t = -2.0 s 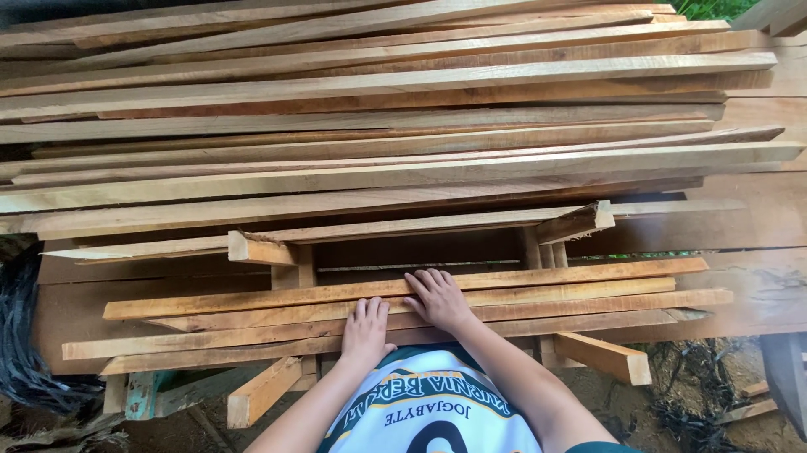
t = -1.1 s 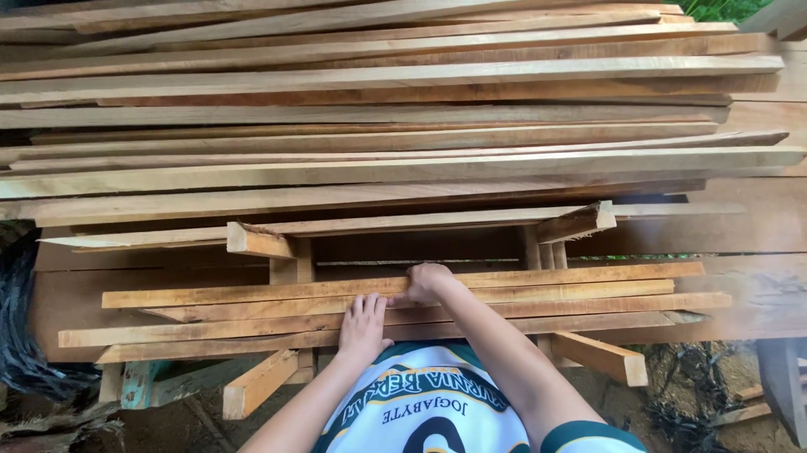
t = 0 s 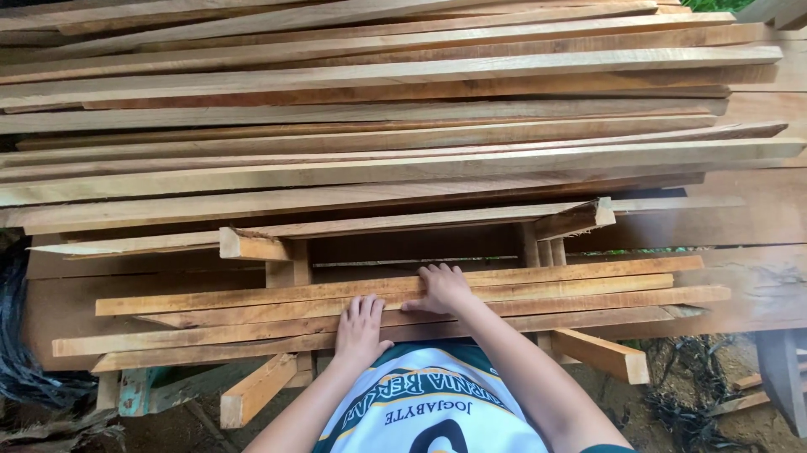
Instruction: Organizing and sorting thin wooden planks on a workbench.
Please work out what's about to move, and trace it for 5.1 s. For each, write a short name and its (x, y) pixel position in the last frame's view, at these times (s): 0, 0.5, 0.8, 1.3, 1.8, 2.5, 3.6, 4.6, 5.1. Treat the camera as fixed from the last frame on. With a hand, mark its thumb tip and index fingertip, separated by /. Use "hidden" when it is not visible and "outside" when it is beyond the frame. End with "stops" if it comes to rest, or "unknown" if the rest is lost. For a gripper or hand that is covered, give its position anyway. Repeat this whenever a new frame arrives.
orange square-ended wooden plank: (401, 284) (399, 283) (401, 285) (403, 262) (417, 268) (408, 334) stops
short yellowish notched wooden plank: (409, 301) (409, 301) (411, 301) (410, 275) (413, 280) (413, 280) (416, 263) (420, 316) (412, 313)
long orange-brown wooden plank: (391, 318) (391, 318) (393, 320) (394, 293) (392, 294) (392, 294) (384, 281) (388, 261) (388, 261)
dark brown pointed wooden plank: (392, 333) (392, 333) (394, 335) (396, 308) (392, 311) (392, 311) (386, 292) (390, 276) (390, 276)
left hand: (388, 345)/(381, 306) (387, 345)/(382, 304) (389, 347)/(385, 308) (392, 320)/(387, 284) (380, 283)/(371, 260) (383, 349)/(376, 329) (377, 300)/(360, 259) (388, 332)/(378, 308) (393, 342)/(376, 308)
right hand: (400, 307)/(420, 277) (406, 310)/(419, 273) (407, 315)/(422, 281) (407, 285)/(424, 254) (419, 280)/(433, 259) (423, 346)/(431, 323) (410, 269)/(426, 252) (419, 323)/(431, 305) (415, 315)/(431, 304)

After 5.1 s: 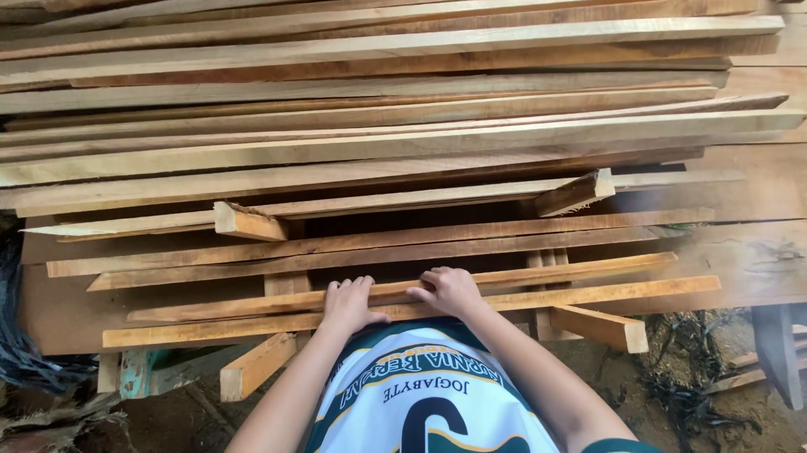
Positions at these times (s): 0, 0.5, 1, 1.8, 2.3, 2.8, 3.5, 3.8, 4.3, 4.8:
long orange-brown wooden plank: (382, 239) (382, 239) (382, 239) (382, 239) (382, 239) (382, 239) (382, 239) (382, 239) (380, 235) (377, 262)
dark brown pointed wooden plank: (385, 255) (385, 255) (385, 255) (383, 257) (385, 273) (390, 279) stops
left hand: (388, 320)/(371, 287) (386, 320)/(371, 288) (378, 326)/(371, 286) (378, 328)/(375, 279) (375, 325)/(373, 273) (384, 304)/(365, 266) (387, 305)/(368, 271) (389, 304)/(368, 272) (390, 306)/(371, 264) (389, 310)/(361, 252)
right hand: (410, 291)/(426, 281) (413, 297)/(422, 283) (406, 282)/(413, 266) (405, 271)/(414, 246) (411, 277)/(417, 262) (404, 283)/(420, 270) (405, 281)/(426, 270) (402, 281)/(431, 274) (402, 231)/(418, 216) (402, 263)/(413, 252)

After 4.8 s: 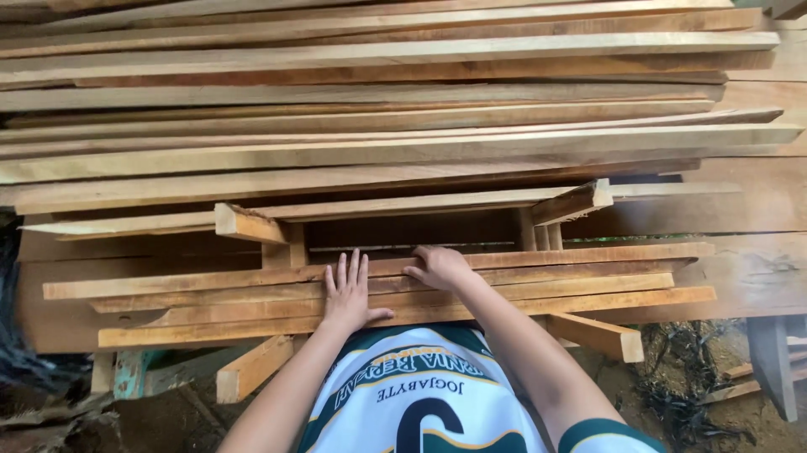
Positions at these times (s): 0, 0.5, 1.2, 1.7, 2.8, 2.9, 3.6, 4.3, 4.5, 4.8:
long pale cream wooden plank: (391, 151) (391, 151) (391, 151) (391, 151) (391, 151) (391, 151) (396, 163) (403, 171) (407, 221) (399, 298)
left hand: (392, 315)/(364, 256) (395, 315)/(367, 259) (384, 289)/(365, 266) (363, 330)/(375, 279) (376, 311)/(373, 277) (391, 318)/(372, 279) (335, 193)/(315, 147) (324, 184)/(321, 152) (325, 237)/(319, 208) (340, 316)/(335, 283)
right hand: (406, 268)/(416, 257) (406, 276)/(414, 255) (397, 283)/(424, 264) (396, 281)/(423, 261) (410, 285)/(417, 255) (415, 280)/(419, 256) (439, 189)/(448, 140) (487, 191)/(490, 159) (491, 228)/(486, 202) (465, 305)/(464, 283)

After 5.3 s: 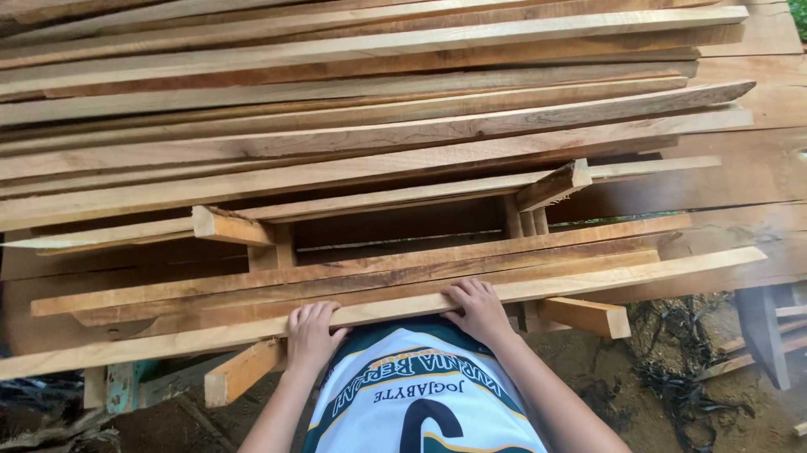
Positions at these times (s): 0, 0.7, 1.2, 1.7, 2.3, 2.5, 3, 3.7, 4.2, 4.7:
left hand: (344, 331)/(339, 308) (344, 329)/(343, 306) (345, 328)/(343, 304) (346, 315)/(343, 293) (352, 314)/(348, 294) (348, 320)/(344, 304) (359, 328)/(358, 306) (395, 323)/(393, 295) (404, 321)/(401, 298) (334, 193)/(320, 167)
right hand: (448, 316)/(445, 292) (439, 314)/(438, 291) (438, 313)/(437, 291) (443, 301)/(441, 278) (446, 302)/(446, 281) (445, 304)/(443, 285) (430, 316)/(430, 294) (408, 284)/(415, 253) (388, 265)/(415, 255) (420, 184)/(428, 150)

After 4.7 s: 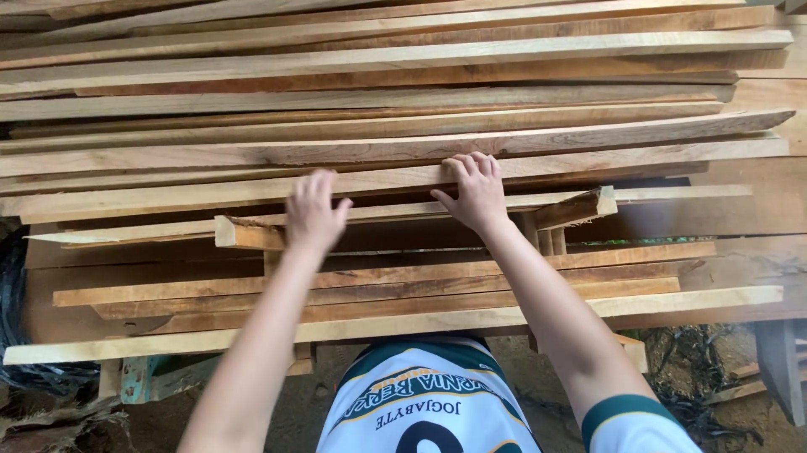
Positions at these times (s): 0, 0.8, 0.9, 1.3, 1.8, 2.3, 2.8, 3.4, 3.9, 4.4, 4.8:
long pinkish wooden plank: (401, 179) (421, 202) (417, 249) (408, 297) (405, 302) (412, 300) (411, 302) (411, 304) (407, 305) (405, 320) (407, 319)
left hand: (348, 200)/(335, 173) (327, 221)/(320, 191) (339, 267)/(331, 242) (367, 310)/(364, 287) (368, 315)/(364, 291) (373, 314)/(367, 291) (372, 321)/(365, 294) (371, 321)/(362, 302) (369, 320)/(364, 300) (367, 336)/(370, 312) (371, 335)/(370, 311)
right hand: (436, 195)/(446, 161) (487, 203)/(496, 169) (494, 251)/(497, 221) (470, 301)/(472, 279) (467, 306)/(469, 284) (466, 303)/(470, 281) (456, 305)/(461, 285) (455, 311)/(464, 295) (448, 314)/(450, 291) (455, 327)/(452, 305) (449, 330)/(451, 306)

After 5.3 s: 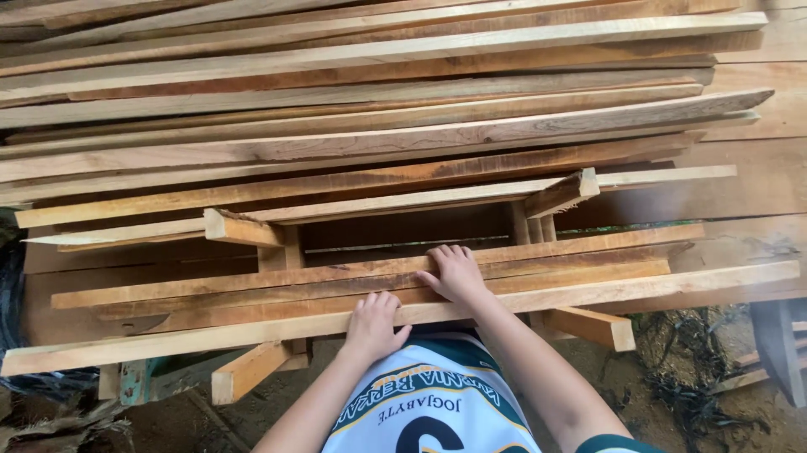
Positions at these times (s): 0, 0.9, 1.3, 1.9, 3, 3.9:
pale sharp-tipped wooden plank: (387, 203) (388, 202) (382, 188) (382, 182) (399, 299) (400, 297)
left hand: (404, 328)/(395, 310) (353, 226)/(349, 205) (354, 201)/(341, 182) (341, 210)/(326, 188) (360, 302)/(357, 300) (373, 335)/(371, 302)
right hand: (419, 273)/(429, 255) (436, 212)/(439, 194) (438, 193)/(439, 178) (436, 197)/(439, 168) (425, 301)/(432, 288) (417, 310)/(429, 288)

